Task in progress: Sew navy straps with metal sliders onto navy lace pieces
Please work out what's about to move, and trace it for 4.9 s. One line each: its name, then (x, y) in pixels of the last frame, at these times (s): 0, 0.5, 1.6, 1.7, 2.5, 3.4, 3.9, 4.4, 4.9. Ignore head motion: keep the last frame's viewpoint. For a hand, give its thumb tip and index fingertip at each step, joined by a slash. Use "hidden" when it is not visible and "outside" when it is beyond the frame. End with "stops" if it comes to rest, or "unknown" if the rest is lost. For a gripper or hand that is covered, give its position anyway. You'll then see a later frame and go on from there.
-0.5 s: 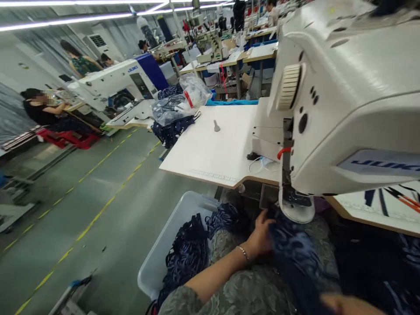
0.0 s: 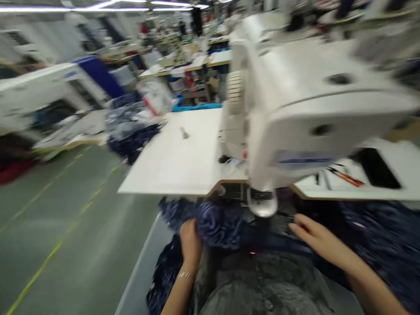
navy lace bra piece: hidden (401, 228) (258, 249) (266, 246) (273, 222) (273, 217) (273, 218) (272, 219) (275, 216)
left hand: (200, 230)/(204, 222) (222, 220)/(225, 221) (265, 237)/(267, 238) (272, 233)/(271, 227) (257, 216)/(269, 203) (258, 215)/(266, 199) (258, 217)/(265, 200) (256, 216)/(262, 199) (266, 216)/(266, 200)
right hand: (289, 225)/(288, 229) (394, 210)/(393, 215) (259, 243)/(254, 240) (273, 236)/(269, 237) (281, 194)/(277, 190) (274, 187)/(274, 199) (273, 189)/(273, 199) (273, 189)/(271, 196) (282, 206)/(280, 205)

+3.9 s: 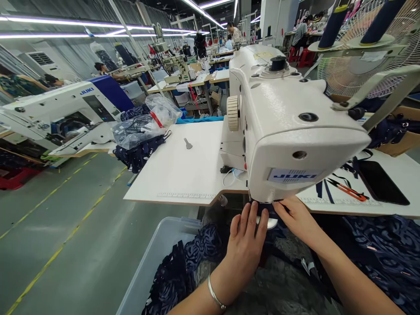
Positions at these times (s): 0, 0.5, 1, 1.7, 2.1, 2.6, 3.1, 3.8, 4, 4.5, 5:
navy lace bra piece: (273, 231) (272, 232) (276, 229) (277, 242) (272, 239) (273, 237) (271, 229) (277, 232) (272, 232) (272, 231) (276, 228)
navy strap with metal slider: (322, 188) (322, 188) (322, 188) (322, 188) (322, 188) (322, 188) (322, 188) (337, 170) (360, 153) (333, 176) (336, 152)
left hand: (258, 230)/(265, 212) (256, 228)/(262, 211) (266, 229)/(266, 213) (257, 236)/(271, 223) (248, 227)/(264, 211) (250, 225)/(264, 209) (244, 225)/(264, 207) (246, 226)/(265, 210) (246, 228)/(259, 217) (286, 265)/(271, 213) (279, 226)/(271, 208)
right hand: (273, 201)/(273, 212) (273, 201)/(271, 208) (283, 219)/(282, 218) (271, 210)/(273, 209) (274, 200)/(277, 201) (273, 198)/(274, 197) (285, 191)/(285, 197) (325, 148)/(325, 155) (411, 121)/(389, 135) (311, 181)/(303, 186) (328, 126)/(321, 131)

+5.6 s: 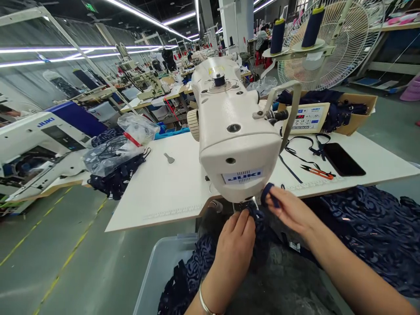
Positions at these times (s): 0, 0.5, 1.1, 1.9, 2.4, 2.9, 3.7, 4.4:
navy lace bra piece: (257, 229) (258, 232) (253, 235) (254, 227) (255, 223) (257, 222) (258, 220) (258, 217)
navy strap with metal slider: (268, 193) (283, 184) (264, 198) (252, 204) (249, 204) (251, 202) (250, 201) hidden
left hand: (250, 227)/(253, 219) (253, 227)/(255, 217) (241, 227)/(247, 222) (247, 236)/(256, 225) (248, 233)/(257, 221) (250, 234)/(258, 223) (251, 231)/(258, 216) (260, 223)/(254, 207)
right hand: (270, 185)/(267, 190) (294, 172)/(294, 178) (259, 202)/(253, 197) (253, 200)/(252, 194) (253, 200)/(252, 194) (254, 199)/(253, 193) (255, 196)/(252, 190) (248, 188)/(244, 188)

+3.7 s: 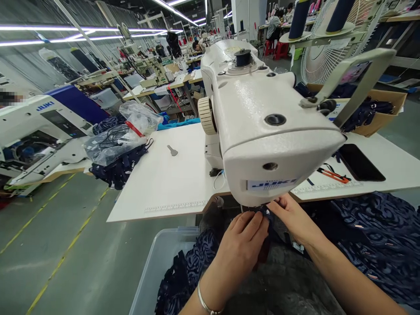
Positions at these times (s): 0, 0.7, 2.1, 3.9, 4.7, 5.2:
navy lace bra piece: (269, 224) (268, 221) (268, 220) (259, 223) (245, 232) (231, 244)
navy strap with metal slider: (268, 207) hidden hidden hidden (277, 196) (326, 206)
left hand: (261, 235)/(269, 220) (271, 228)/(264, 210) (271, 227)/(261, 210) (261, 234)/(249, 214) (191, 241)/(186, 242) (159, 242)/(159, 241)
right hand: (266, 198)/(262, 191) (259, 188)/(253, 188) (256, 189)/(252, 189) unknown

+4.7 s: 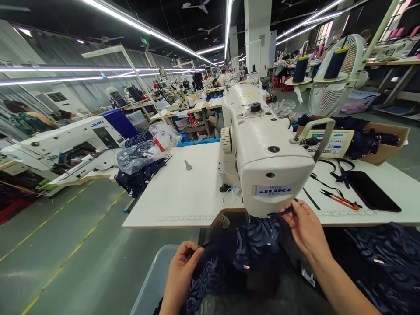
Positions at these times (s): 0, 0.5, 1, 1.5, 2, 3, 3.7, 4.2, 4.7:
navy lace bra piece: (253, 245) (239, 253) (268, 271) (269, 273) (274, 279) (281, 269) (281, 280) (282, 279) (275, 259)
navy strap with metal slider: (283, 213) (335, 229) (279, 247) (273, 256) (276, 258) (276, 249) (307, 266) (306, 265) (274, 229)
left hand: (202, 248)/(196, 251) (176, 242)/(174, 245) (269, 253)/(272, 247) (264, 256)/(269, 260) (267, 263)/(275, 259) (273, 256)/(264, 255) (272, 271)/(280, 268) (275, 269)/(282, 271) (266, 244)/(259, 237)
right hand: (291, 201)/(291, 204) (384, 202)/(373, 210) (281, 249)/(279, 249) (281, 264)/(275, 270) (280, 260)/(276, 266) (294, 252)/(286, 254) (286, 264)/(287, 265) (290, 263)/(285, 264) (271, 236)/(267, 234)

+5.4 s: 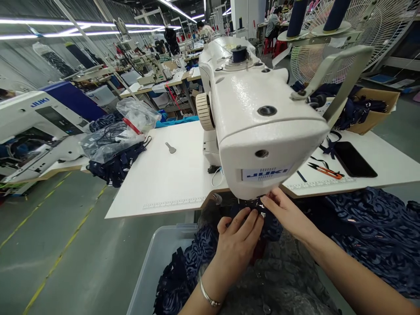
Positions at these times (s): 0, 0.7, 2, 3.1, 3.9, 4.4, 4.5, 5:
navy lace bra piece: (264, 224) (263, 226) (255, 211) (257, 210) (263, 213) (225, 240) (234, 240) (272, 242)
left hand: (253, 229)/(263, 218) (253, 229)/(253, 213) (261, 221)/(258, 203) (261, 222)/(254, 205) (259, 222)/(258, 211) (175, 228)/(174, 224) (176, 228)/(178, 226) (259, 237)/(258, 242)
right hand: (261, 197)/(260, 197) (258, 200)/(261, 199) (255, 183)/(248, 179) (255, 186)/(248, 181) (269, 185)/(267, 189) (253, 237)/(240, 247) (268, 221)/(253, 243) (267, 209)/(261, 220)

